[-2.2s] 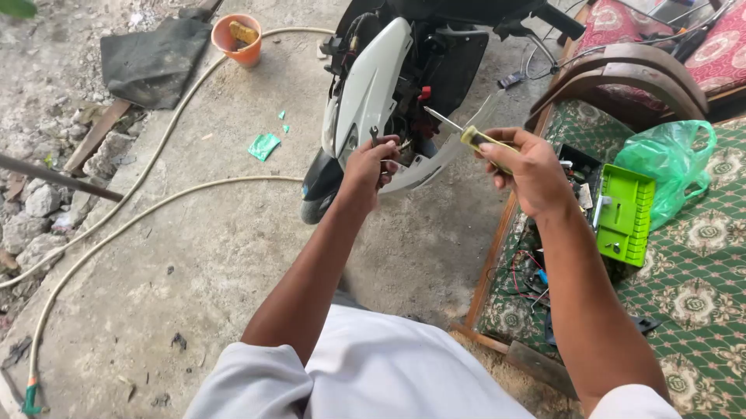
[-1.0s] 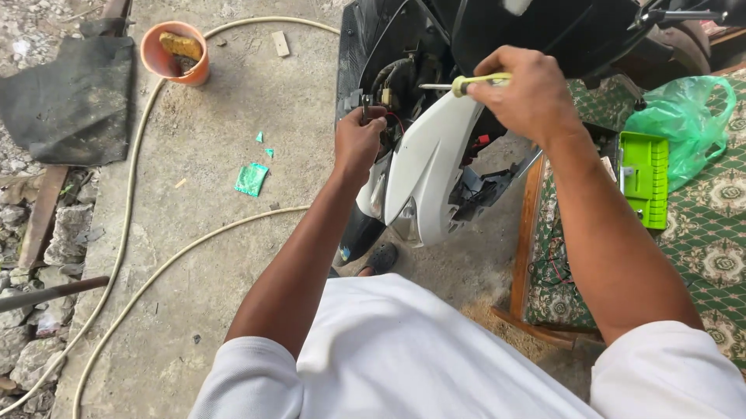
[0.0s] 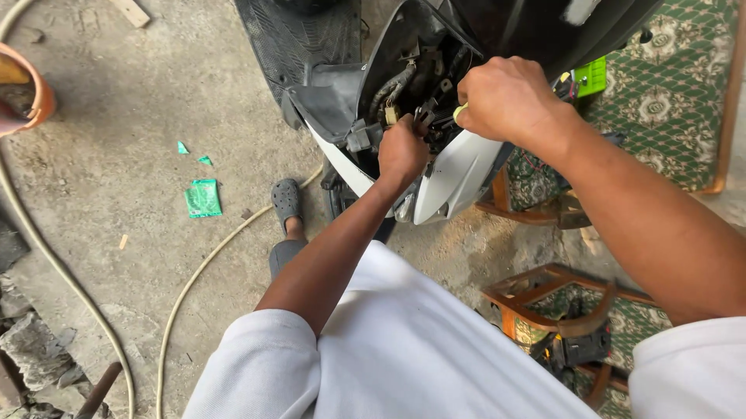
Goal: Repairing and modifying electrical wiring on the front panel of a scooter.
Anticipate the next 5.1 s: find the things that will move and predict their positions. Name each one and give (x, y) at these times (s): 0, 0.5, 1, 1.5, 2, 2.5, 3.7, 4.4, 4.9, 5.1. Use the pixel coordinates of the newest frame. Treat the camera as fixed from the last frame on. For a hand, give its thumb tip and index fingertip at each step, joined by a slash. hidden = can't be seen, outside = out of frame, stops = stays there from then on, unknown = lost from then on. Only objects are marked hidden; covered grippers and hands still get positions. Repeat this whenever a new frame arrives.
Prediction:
yellow-handled screwdriver: (459, 114) (450, 113) (438, 111) (430, 111) (432, 113) (431, 123) (441, 124) (446, 113) (441, 126) (437, 122)
small metal wrench: (418, 118) (418, 119) (414, 121) (407, 131) (417, 150) (386, 156) (380, 160) (383, 163) (386, 165) (391, 163)
left hand: (416, 137)/(421, 132) (414, 145)/(421, 133) (418, 147)/(413, 137) (404, 150)/(409, 143) (412, 171)/(420, 152) (384, 171)/(391, 161) (381, 169)/(388, 162) (385, 181)/(389, 174) (387, 178)/(390, 169) (394, 176)/(396, 162)
right hand: (471, 115)/(471, 102) (460, 113)/(454, 102) (457, 109)/(465, 114) (445, 104)/(457, 105) (446, 108)/(453, 108) (432, 127)/(455, 118) (465, 121)/(475, 119) (448, 118)/(462, 96) (459, 115)/(445, 112) (447, 127)/(454, 109)

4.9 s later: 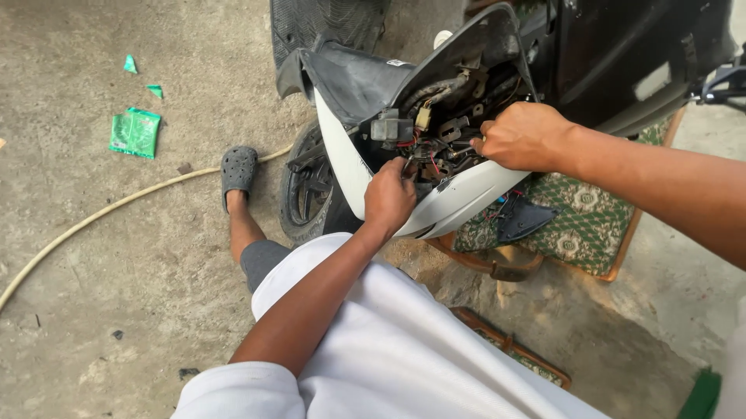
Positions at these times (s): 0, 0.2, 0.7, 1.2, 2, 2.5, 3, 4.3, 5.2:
yellow-handled screwdriver: (474, 148) (470, 143) (471, 141) (466, 145) (476, 146) (472, 159) (482, 160) (517, 153) (519, 152)
small metal wrench: (407, 165) (413, 165) (441, 193) hidden hidden hidden hidden (433, 189) (438, 189)
white scooter fairing panel: (470, 196) (472, 191) (484, 191) (487, 196) (478, 199) (469, 206) (467, 215) stops
left hand: (405, 178)/(409, 171) (413, 178)/(417, 166) (433, 203)/(445, 183) (441, 203)/(452, 188) (443, 200)/(450, 186) (442, 202)/(453, 187) (425, 203)/(429, 193) (434, 198)/(436, 187) (440, 200)/(440, 186)
right hand: (498, 144)/(481, 137) (481, 151)/(488, 137) (474, 151)/(476, 141) (473, 149)/(473, 148) (499, 149)/(488, 141) (489, 157)/(492, 154) (500, 161)/(500, 161) (479, 167)/(483, 171) (484, 166)/(485, 171)

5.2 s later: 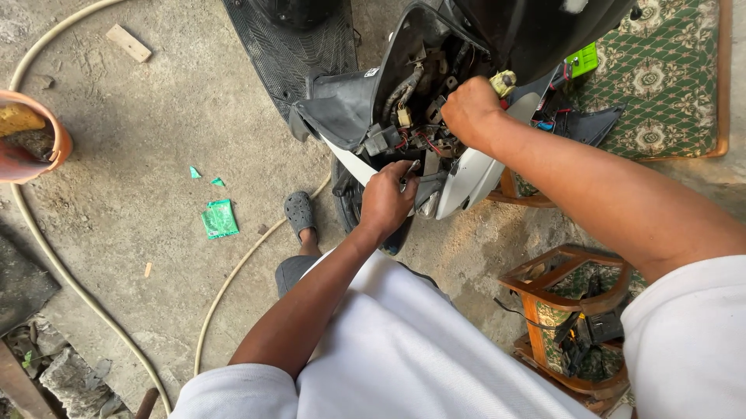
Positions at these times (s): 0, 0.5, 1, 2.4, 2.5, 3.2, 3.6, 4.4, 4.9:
yellow-handled screwdriver: (497, 86) (473, 110) (473, 111) (445, 112) (443, 119) stops
small metal wrench: (411, 168) (410, 165) (420, 177) (425, 133) hidden hidden hidden hidden hidden
left hand: (416, 178)/(414, 164) (413, 175)/(412, 162) (420, 186)/(420, 175) (427, 145)/(424, 127) (426, 143)/(423, 129) (420, 143)/(418, 133) stops
right hand: (466, 118)/(471, 122) (464, 116)/(469, 124) (461, 124)/(461, 125) (452, 124)/(458, 119) (446, 135)/(461, 123) (444, 135)/(454, 127) (445, 135)/(453, 129) (440, 139)/(453, 130) (439, 138)/(453, 132)

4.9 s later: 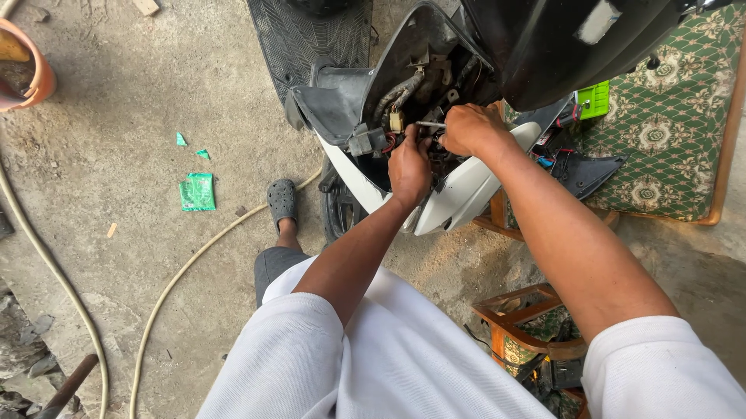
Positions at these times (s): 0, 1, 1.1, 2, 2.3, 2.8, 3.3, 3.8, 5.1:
left hand: (425, 138)/(419, 128) (425, 142)/(418, 131) (425, 142)/(418, 131) (419, 146)/(417, 129) (417, 144)/(412, 133) (425, 143)/(430, 159) (424, 142)/(427, 158) (423, 139)/(427, 157) (413, 136)/(420, 150)
right hand: (442, 143)/(457, 139) (446, 136)/(455, 134) (442, 142)/(459, 135) (443, 143)/(451, 138) (440, 146)/(450, 140) (437, 148)/(447, 143) (435, 143)/(442, 141) (432, 141)/(442, 140) (424, 149)/(440, 140)

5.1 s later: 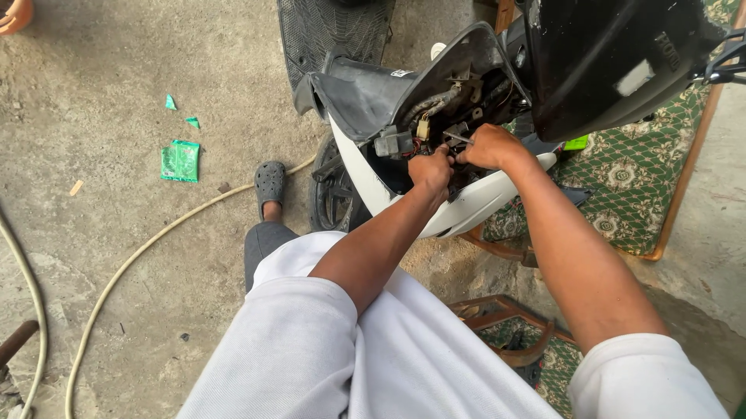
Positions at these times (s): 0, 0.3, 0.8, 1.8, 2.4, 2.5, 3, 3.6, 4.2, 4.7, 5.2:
left hand: (445, 145)/(450, 159) (444, 144)/(449, 159) (447, 145)/(451, 159) (444, 155)/(445, 153) (443, 141)/(442, 157) (442, 141)/(441, 155) (441, 140)/(441, 152) stops
right hand: (457, 159)/(471, 152) (457, 163)/(472, 156) (465, 156)/(474, 151) (472, 145)/(474, 143) (459, 152)/(467, 148) (459, 151)/(465, 146) (457, 152)/(466, 147) (457, 153)/(464, 149) (458, 153)/(464, 148) (452, 158)/(465, 150) (454, 151)/(459, 144)

